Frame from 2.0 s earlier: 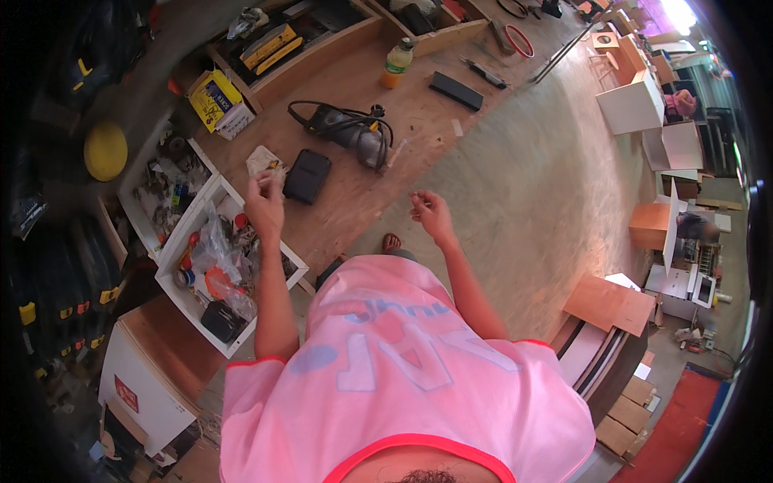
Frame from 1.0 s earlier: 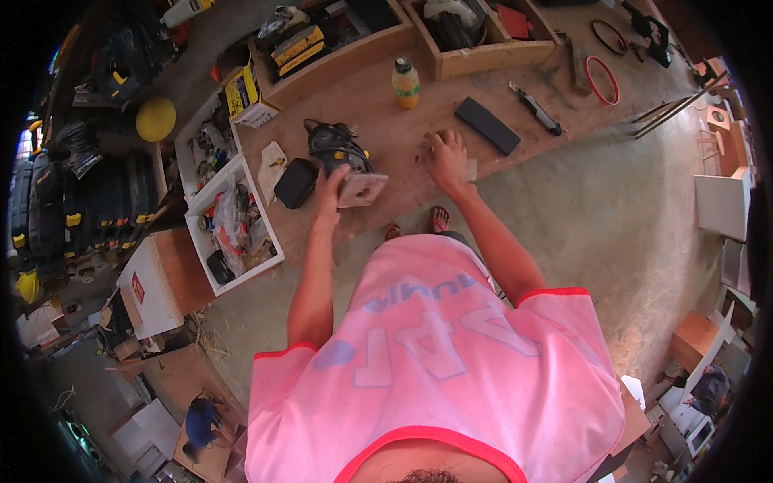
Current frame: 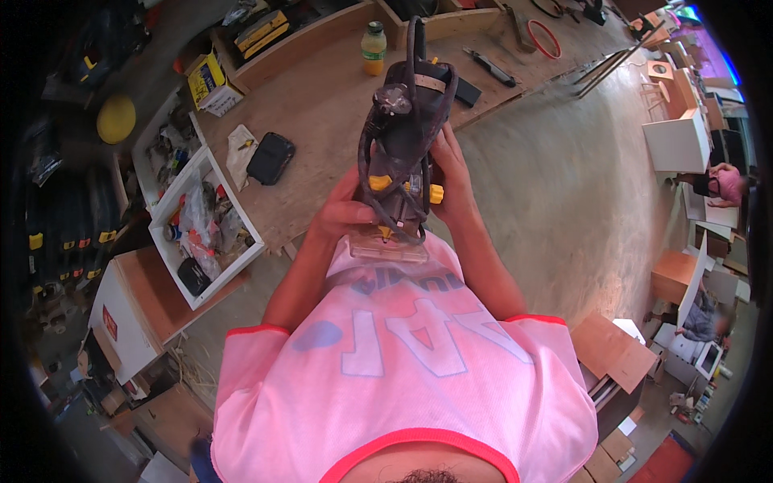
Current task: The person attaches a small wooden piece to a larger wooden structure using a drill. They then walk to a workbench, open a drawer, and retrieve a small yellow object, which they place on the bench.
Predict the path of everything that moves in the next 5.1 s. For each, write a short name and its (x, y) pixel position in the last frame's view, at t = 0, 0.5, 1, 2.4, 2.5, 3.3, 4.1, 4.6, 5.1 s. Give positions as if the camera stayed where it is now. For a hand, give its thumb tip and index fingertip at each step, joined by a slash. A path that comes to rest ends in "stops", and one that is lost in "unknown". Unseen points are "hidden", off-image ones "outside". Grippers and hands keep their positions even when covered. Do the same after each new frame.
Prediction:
black and grey trim router with wrapped cord: (403, 151) (454, 147) (541, 148) (341, 115) (340, 114) (332, 117) stops
small yellow router bit: (400, 109) (404, 106) (404, 106) (408, 116) (410, 115) (388, 105) (347, 120) (332, 138) (317, 158)
left hand: (362, 217)/(391, 152) (399, 163)/(451, 154) (481, 143)/(524, 137) (376, 138)/(334, 129) (374, 140)/(335, 130) (250, 140)/(243, 140) (260, 134)/(254, 133) (233, 152)/(228, 150) (257, 134)/(252, 138)
right hand: (433, 127)/(417, 108) (477, 128)/(478, 122) (550, 148)/(553, 125) (417, 121)/(423, 113) (419, 121)/(424, 113) (409, 97)/(406, 97) (375, 119)/(377, 118) (375, 176)/(381, 195) (338, 141)/(331, 149)

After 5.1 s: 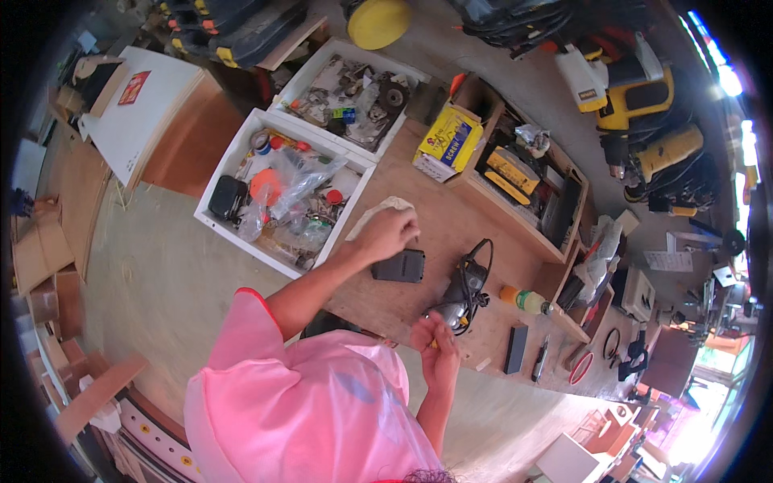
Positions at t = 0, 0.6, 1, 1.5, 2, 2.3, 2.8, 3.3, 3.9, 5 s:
small yellow and black router bit set case: (512, 175) (512, 175) (512, 175) (516, 178) (511, 177) (531, 208) (515, 262) (518, 282) (519, 291) (452, 225)
small yellow router bit: (434, 343) (431, 323) (442, 346) (453, 371) hidden hidden hidden hidden hidden hidden
small yellow router bit with steel shank: (415, 235) (432, 311) (445, 342) hidden hidden hidden hidden hidden hidden hidden
left hand: (417, 232)/(410, 226) (396, 242)/(394, 235) (378, 204)/(376, 192) (502, 162)/(506, 150) (512, 159)/(507, 145) (526, 187)/(515, 172) (516, 233)/(495, 216) (521, 255)/(501, 236) (514, 255)/(501, 244) (395, 221)/(394, 199)
right hand: (445, 326)/(432, 315) (441, 308)/(436, 299) (454, 335)/(450, 332) (459, 368)/(457, 365) (448, 395)/(446, 391) (459, 383)/(456, 380) (470, 352)/(466, 349) (468, 359)/(464, 355) (468, 358)/(464, 354) (454, 351)/(454, 355)

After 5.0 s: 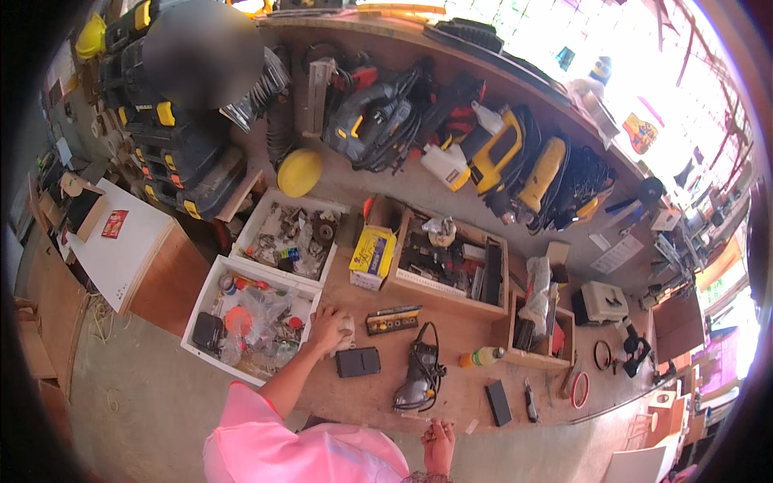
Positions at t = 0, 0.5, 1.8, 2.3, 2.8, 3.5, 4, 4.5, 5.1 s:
large tiered router bit holder: hidden outside (341, 8) (495, 358) (529, 444) (466, 415) (457, 401) (462, 404) (469, 401)
left hand: (350, 333)/(344, 315) (309, 213)/(313, 222) (281, 45)/(283, 45) (402, 333)/(388, 332) (499, 426)/(498, 421) (476, 399)/(479, 391) (479, 385)/(481, 380) (458, 392)/(464, 378) (431, 388)/(440, 374)
right hand: (435, 422)/(437, 425) (439, 409)/(438, 412) (449, 425)/(450, 429) (466, 433)/(464, 432) (496, 462)/(494, 463) (494, 451)/(493, 453) (472, 444)/(471, 446) (441, 436)/(436, 436) (440, 433)/(440, 428)

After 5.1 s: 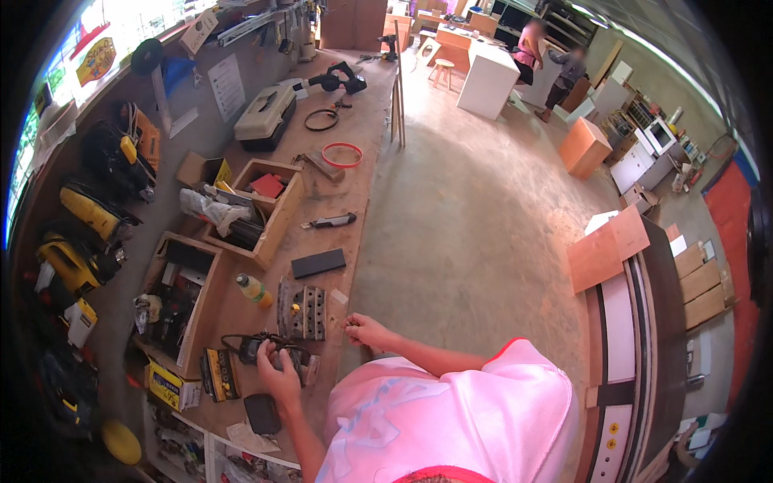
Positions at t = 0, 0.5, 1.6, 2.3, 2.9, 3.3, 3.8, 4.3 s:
small yellow router bit with steel shank: hidden hidden (324, 353) (331, 322) (323, 311) (318, 304) (313, 296) hidden
left hand: (281, 352)/(267, 341) (315, 362)/(307, 352) (330, 349)/(324, 346) (336, 323)/(326, 318) (313, 292)/(306, 285) (331, 268)/(312, 269) (332, 273)/(313, 275) (333, 254)/(322, 255)
right hand: (345, 329)/(341, 327) (323, 332)/(320, 333) (324, 344)/(323, 337) (351, 324)/(349, 323) (465, 266)/(463, 271) (480, 264)/(477, 269) (499, 252)/(498, 258) (480, 209)/(478, 215)

